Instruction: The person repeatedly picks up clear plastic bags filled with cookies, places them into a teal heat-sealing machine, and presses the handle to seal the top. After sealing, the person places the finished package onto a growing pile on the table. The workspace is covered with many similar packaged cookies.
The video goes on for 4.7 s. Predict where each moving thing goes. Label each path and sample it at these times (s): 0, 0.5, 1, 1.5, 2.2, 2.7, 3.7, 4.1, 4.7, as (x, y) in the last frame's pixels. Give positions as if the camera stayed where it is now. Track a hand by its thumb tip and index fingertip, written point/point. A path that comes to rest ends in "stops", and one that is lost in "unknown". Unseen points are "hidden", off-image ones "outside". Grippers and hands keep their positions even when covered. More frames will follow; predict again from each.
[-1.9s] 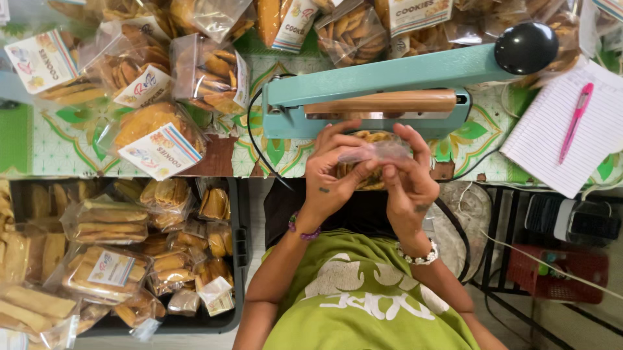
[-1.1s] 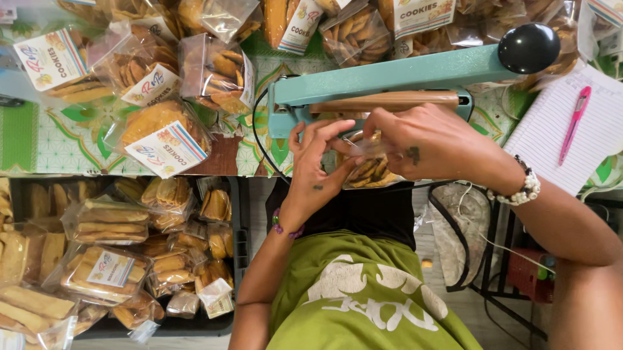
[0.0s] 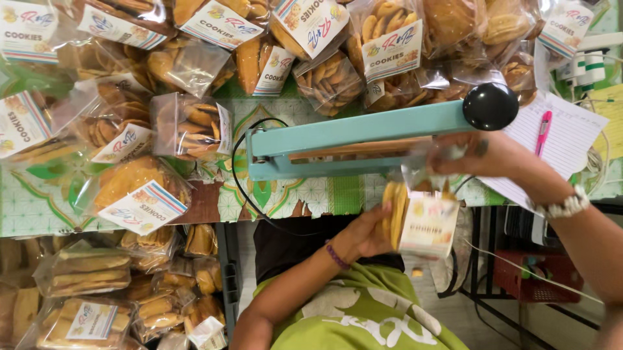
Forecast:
clear bag of cookies with label: (421, 216) (369, 189) (367, 188) (367, 189) (368, 188) (369, 189) (364, 190) (365, 189) hidden
teal heat sealer with black-knobbed handle: (370, 129) (370, 129) (370, 129) (370, 129) (353, 131) (351, 135) stops
left hand: (388, 203)/(424, 200) (329, 180)/(382, 174) (327, 177)/(380, 173) (327, 177)/(378, 174) (333, 174)/(380, 172) stops
right hand: (438, 169)/(426, 152) (376, 147)/(368, 135) (373, 138)/(352, 102) (386, 115)/(359, 83) (401, 126)/(403, 112) (400, 126)/(417, 128) (400, 134)/(392, 124) stops

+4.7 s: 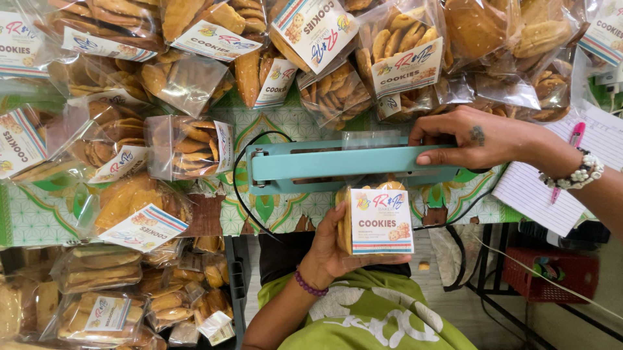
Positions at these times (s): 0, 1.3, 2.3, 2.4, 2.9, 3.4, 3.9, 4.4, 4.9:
clear bag of cookies with label: hidden (375, 209) (344, 251) (345, 248) (338, 241) (342, 237) outside outside outside
teal heat sealer with black-knobbed handle: (362, 161) (368, 155) (371, 141) stops
right hand: (419, 164)/(410, 149) (417, 150)/(432, 145) (356, 255)/(350, 257) (356, 255)/(349, 256) (353, 253)/(390, 242) (352, 270)/(330, 222) (505, 15)/outside outside outside

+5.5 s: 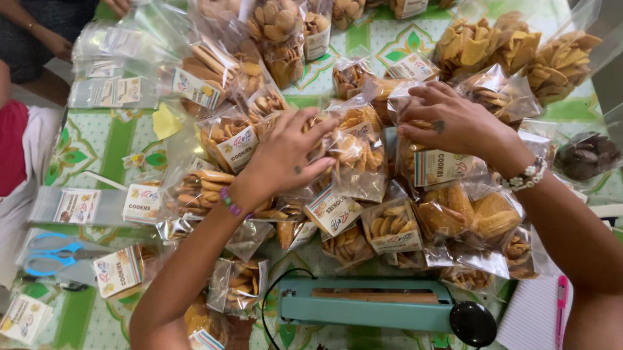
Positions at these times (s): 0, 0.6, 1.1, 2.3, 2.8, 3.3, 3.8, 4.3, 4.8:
clear bag of upright cookies with label: (284, 61) (284, 61) (286, 53) hidden hidden (373, 270) (370, 345) outside outside
left hand: (331, 164)/(335, 119) (333, 173)/(341, 124) (252, 40)/(262, 33) unknown
right hand: (401, 133)/(406, 122) (377, 110)/(386, 83) unknown

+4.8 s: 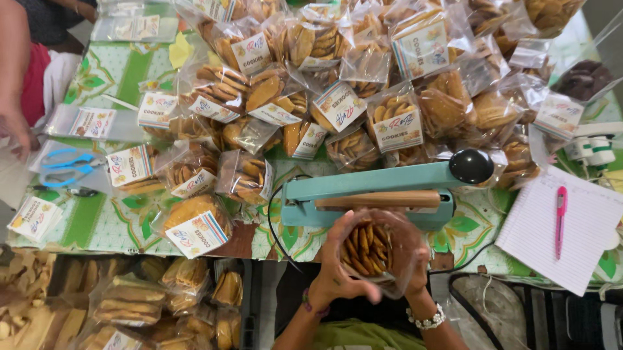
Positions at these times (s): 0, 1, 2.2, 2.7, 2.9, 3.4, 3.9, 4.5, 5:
clear bag of upright cookies with label: (372, 250) (362, 265) (372, 264) (365, 262) (361, 264) (371, 273) (361, 278) (365, 268) (368, 257)
left hand: (372, 297)/(350, 212) (341, 230)/(345, 215) (345, 234)/(353, 233) (346, 237)/(351, 229) (344, 236)/(351, 230) (392, 236)/(410, 221) (396, 238)/(410, 225) (353, 244)/(359, 234) (346, 227)/(350, 222)
right hand: (426, 250)/(387, 216) (359, 233)/(352, 215) (396, 231)/(385, 229) (387, 239)/(382, 227) (386, 235)/(385, 228) (397, 226)/(398, 211) (393, 232)/(392, 217) (396, 235)/(395, 227) (399, 228)/(399, 221)

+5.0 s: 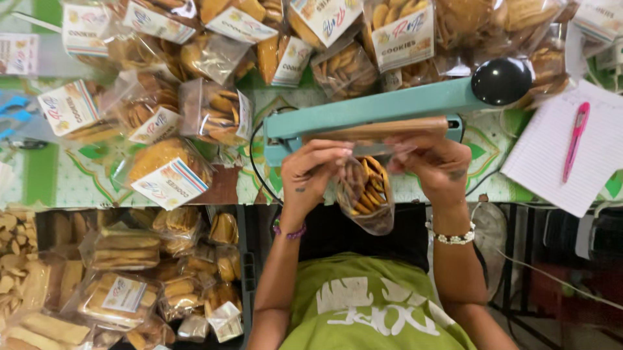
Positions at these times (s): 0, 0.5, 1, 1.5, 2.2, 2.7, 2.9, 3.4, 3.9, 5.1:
clear bag of upright cookies with label: (366, 190) (367, 179) (371, 177) (369, 181) (369, 182) (364, 181) (362, 184) (363, 184) (369, 184) (362, 188)
left hand: (339, 157)/(344, 151) (358, 216)/(351, 166) (352, 181)/(354, 172) (357, 185)/(352, 181) (359, 180)/(342, 191) (353, 183)/(334, 151) (365, 199)/(360, 175) (367, 194)/(363, 187) (373, 198)/(368, 188) (360, 191)/(342, 151)
right hand: (402, 153)/(403, 145) (396, 200)/(394, 156) (390, 180)/(387, 171) (383, 181)/(386, 168) (382, 181)/(392, 179) (389, 189)/(412, 158) (384, 193)/(407, 160) (376, 201)/(382, 193) (385, 201)/(378, 196) (396, 200)/(378, 147)

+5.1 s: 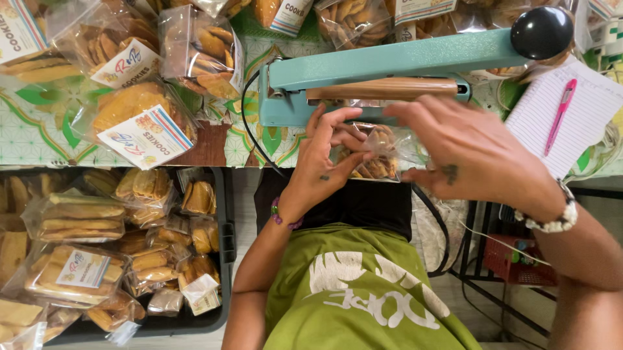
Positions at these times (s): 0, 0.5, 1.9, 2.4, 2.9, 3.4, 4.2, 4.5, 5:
clear bag of upright cookies with label: (374, 153) (375, 154) (406, 139) (382, 137) (381, 141) (383, 141) (374, 139) (373, 134) (381, 133)
teal heat sealer with black-knobbed handle: (399, 60) (399, 60) (399, 60) (399, 60) (399, 60) (378, 76) (367, 74) stops
left hand: (369, 156)/(356, 111) (370, 156)/(362, 114) (363, 129)/(415, 129) (336, 128)/(393, 130) (337, 126)/(391, 128) (341, 125)/(392, 128) (335, 119)/(380, 123) (335, 117)/(382, 124) (340, 115)/(389, 119)
right hand: (410, 166)/(399, 108) (393, 173)/(388, 152) (427, 79)/(421, 70) (390, 78)/(379, 28) outside (442, 66)/(415, 31) (433, 53)/(411, 36) (438, 50)/(416, 36) (436, 52)/(414, 43)

